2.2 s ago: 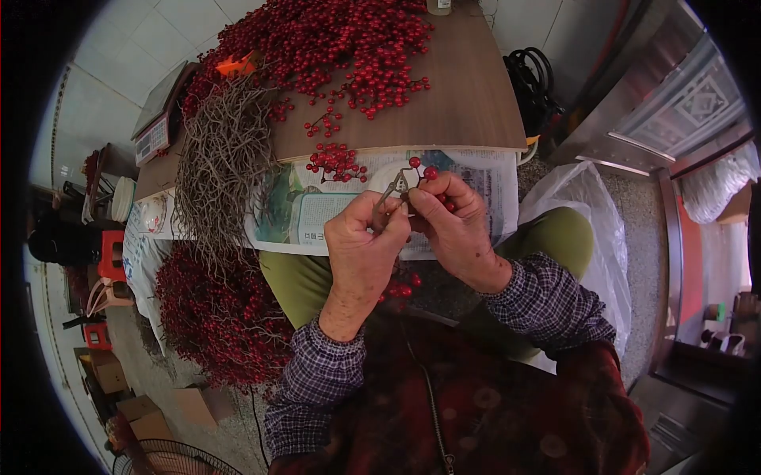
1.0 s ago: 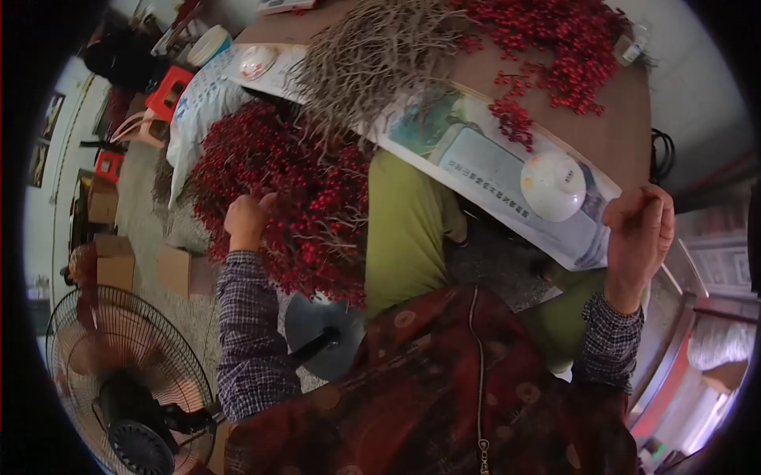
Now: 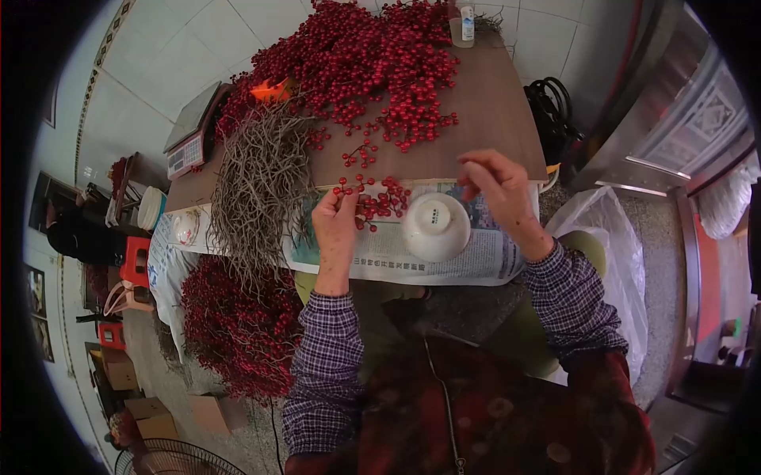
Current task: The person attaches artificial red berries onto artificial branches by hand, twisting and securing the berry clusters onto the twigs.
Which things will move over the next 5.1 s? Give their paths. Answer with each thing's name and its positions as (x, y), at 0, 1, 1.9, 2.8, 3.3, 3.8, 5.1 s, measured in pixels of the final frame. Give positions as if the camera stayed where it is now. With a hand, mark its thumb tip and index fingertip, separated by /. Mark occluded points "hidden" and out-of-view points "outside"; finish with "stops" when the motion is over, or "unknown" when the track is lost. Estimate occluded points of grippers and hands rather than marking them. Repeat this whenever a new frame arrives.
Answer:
red berry cluster: (371, 199) (355, 165) (345, 255) (331, 300) (335, 300) (335, 300) (392, 336)
left hand: (355, 192)/(358, 191) (341, 164)/(346, 170) (318, 267)/(317, 261) (316, 312)/(317, 308) (317, 310)/(319, 307) (319, 311)/(320, 307) (370, 351)/(373, 354)
right hand: (468, 169)/(460, 161) (458, 134)/(456, 118) (442, 145)/(437, 139) (330, 163)/(316, 140) (292, 212)/(271, 167) (263, 287)/(225, 209) (386, 362)/(365, 350)

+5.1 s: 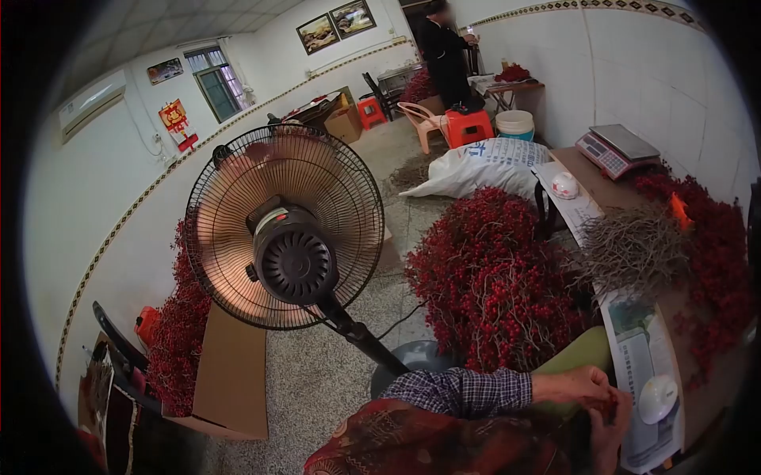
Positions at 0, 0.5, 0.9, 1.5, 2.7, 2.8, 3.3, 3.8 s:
forked brown branch: hidden hidden hidden hidden (657, 278) (653, 292) (656, 295) (661, 298)
red berry cluster: (606, 406) (620, 401) (614, 398) (608, 413) (615, 408) (626, 393) (683, 285) (679, 293)
left hand: (607, 397)/(603, 399) (615, 394)/(610, 395) (606, 397)/(605, 394) (600, 351)/(601, 345) (654, 288)/(653, 291) (649, 298)/(647, 302) (635, 321)/(633, 321) (658, 300)/(661, 300)
right hand: (597, 411)/(610, 394) (612, 404)/(618, 394) (605, 405)/(611, 398) (604, 415)/(609, 408) (608, 408)/(613, 401) (618, 395)/(622, 386) (682, 288)/(679, 280) (674, 289)/(677, 283)

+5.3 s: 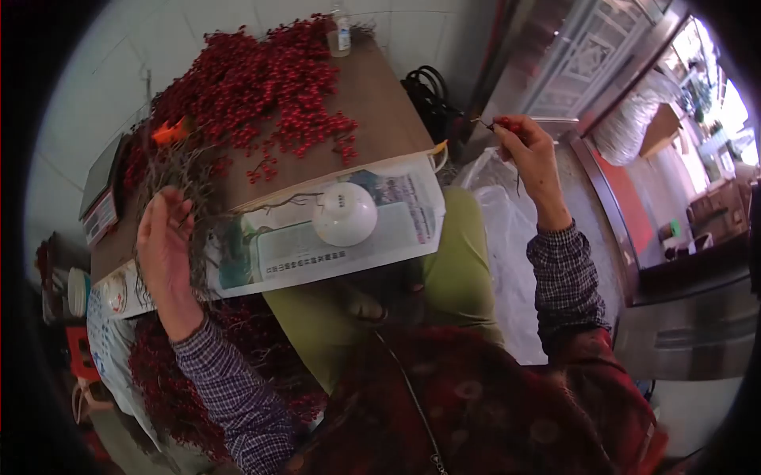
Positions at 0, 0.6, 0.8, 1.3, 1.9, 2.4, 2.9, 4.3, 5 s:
forked brown branch: (155, 154) (245, 175) (244, 181) (238, 218) (295, 174) (346, 175) (360, 174) (346, 170) (358, 189)
red berry cluster: (505, 125) (390, 271) (354, 290) (332, 294) (392, 203) (406, 199) (409, 196) (411, 193) (387, 211)
left hand: (155, 201)/(167, 192) (252, 196)/(278, 188) (253, 204)/(281, 199) (317, 262)/(326, 260) (317, 224)/(320, 224) (336, 205)/(330, 203) (341, 200)/(337, 198) (335, 199)/(328, 200) (356, 234)/(354, 237)
right hand: (500, 130)/(494, 123) (387, 283)/(376, 277) (355, 303)/(343, 298) (335, 300)/(325, 289) (385, 212)/(380, 198) (399, 206)/(399, 196) (401, 201)/(401, 192) (402, 200)/(402, 191) (382, 216)/(373, 210)

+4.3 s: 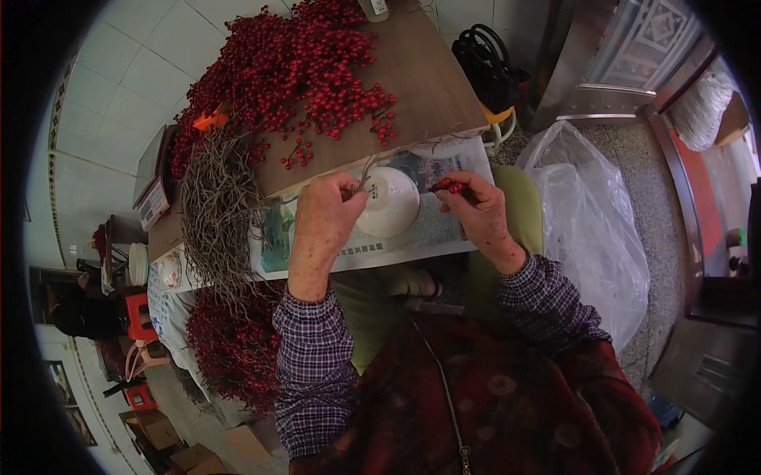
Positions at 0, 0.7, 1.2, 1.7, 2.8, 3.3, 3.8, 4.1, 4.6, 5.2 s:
forked brown branch: (373, 160) (378, 191) (386, 193) (386, 196) (364, 174) (393, 191) (402, 227) (347, 245) (260, 216) (360, 180)
red berry cluster: (451, 186) (413, 217) (413, 223) (412, 227) (396, 217) (404, 245) (377, 267) (360, 282) (288, 259) (303, 208)
red berry cluster: (383, 128) (383, 128) (383, 128) (383, 128) (383, 128) (383, 128) (383, 128) (383, 128) (386, 125) (428, 174)
left hand: (361, 195)/(354, 195) (375, 242)/(374, 245) (379, 252)/(373, 256) (382, 251)/(380, 256) (365, 238)/(374, 241) (367, 267)/(376, 262) (368, 312)/(382, 303) (351, 320)/(351, 314) (312, 288)/(312, 288) (349, 214)/(346, 206)
right hand: (440, 195)/(441, 183) (406, 222)/(397, 214) (407, 230)/(395, 222) (404, 235)/(394, 227) (405, 225)/(391, 200) (388, 208)/(380, 214) (376, 281)/(359, 283) (361, 268)/(338, 255) (384, 138)/(384, 122) (435, 167)/(435, 162)

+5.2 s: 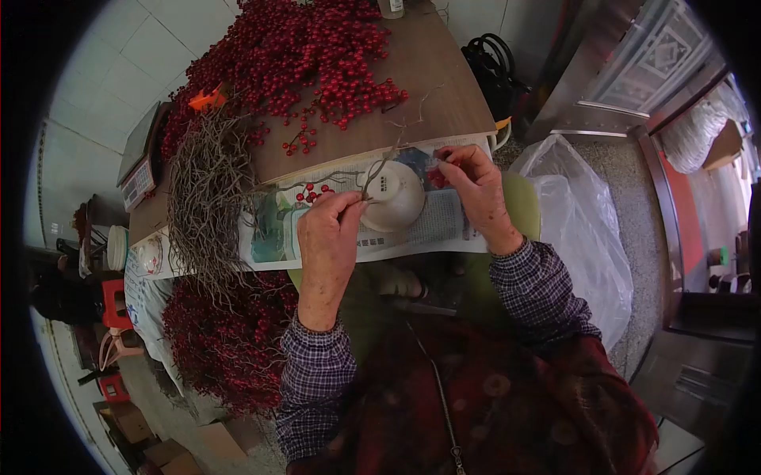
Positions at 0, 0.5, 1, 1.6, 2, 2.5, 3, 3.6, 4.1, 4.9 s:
forked brown branch: (376, 170) (400, 172) (408, 170) (404, 165) (401, 168) (411, 188) (417, 200) (425, 208) (431, 216) (394, 214)
red berry cluster: (313, 194) (326, 172) (339, 144) (334, 146) (331, 147) (356, 191) (358, 203) (354, 208) (360, 209) (341, 241)
red berry cluster: (439, 171) (457, 176) (456, 172) (458, 172) (457, 175) (439, 202) (441, 218) (441, 215) (446, 216) (408, 251)
left hand: (362, 203)/(358, 195) (380, 196)/(375, 189) (391, 183)/(386, 179) (390, 180)/(386, 179) (384, 183)/(380, 175) (393, 222)/(388, 212) (394, 233)/(392, 229) (406, 241)/(402, 234) (410, 243)/(406, 239) (369, 267)/(365, 261)
right hand: (449, 165)/(449, 160) (436, 183)/(437, 169) (441, 180)/(439, 165) (440, 181)/(441, 170) (439, 183)/(439, 172) (432, 212)/(422, 198) (436, 220)/(420, 211) (435, 226)/(423, 217) (439, 228)/(428, 225) (462, 184)/(425, 170)

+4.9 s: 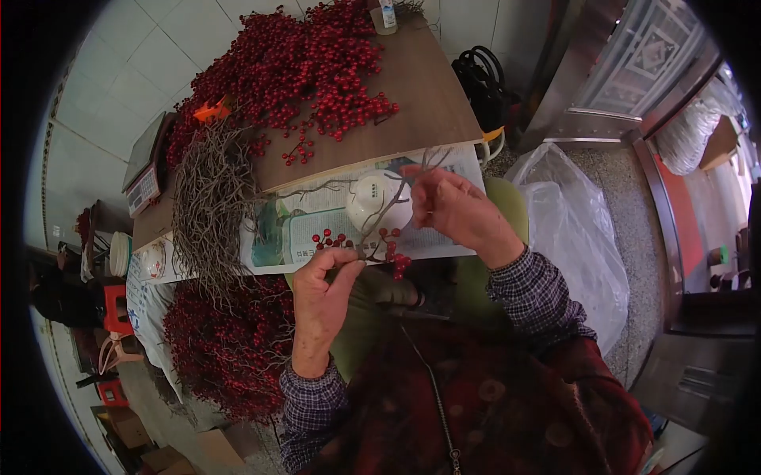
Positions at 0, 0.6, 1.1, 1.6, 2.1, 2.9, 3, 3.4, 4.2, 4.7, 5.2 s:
forked brown branch: (380, 216) (381, 265) (358, 263) (328, 256) (331, 245) (316, 237) (318, 239) (326, 240) (355, 213) (366, 192) (364, 185)
red berry cluster: (332, 241) (363, 330) (353, 338) (336, 326) (342, 310) (336, 302) (335, 300) (341, 304) (345, 270) (344, 242) (337, 234)
red berry cluster: (394, 251) (389, 308) (383, 312) (378, 315) (380, 284) (369, 275) (369, 276) (400, 277) (373, 256) hidden hidden
red berry cluster: hidden hidden (361, 107) (376, 106) (379, 143) (318, 227) (321, 228) (332, 231) (435, 196) (440, 198) (441, 195)
red berry cluster: hidden hidden hidden (384, 100) (391, 123) (363, 183) (376, 163) (391, 103) stops
left hand: (358, 265)/(354, 260) (342, 295)/(341, 269) (366, 277)/(369, 274) (343, 269)/(343, 276) (340, 245)/(342, 249) (322, 236)/(325, 239) (320, 236)/(322, 240) (329, 238)/(328, 236) (358, 199)/(359, 203) (365, 190)/(358, 189) (364, 184)/(359, 182)
right hand: (440, 186)/(408, 175) (376, 248)/(384, 251) (358, 265)/(357, 251) (390, 104)/(389, 91) (405, 129)/(404, 119) (365, 200)/(366, 190) (382, 164)/(378, 158) (355, 259)/(342, 174) (429, 204)/(432, 194) stops

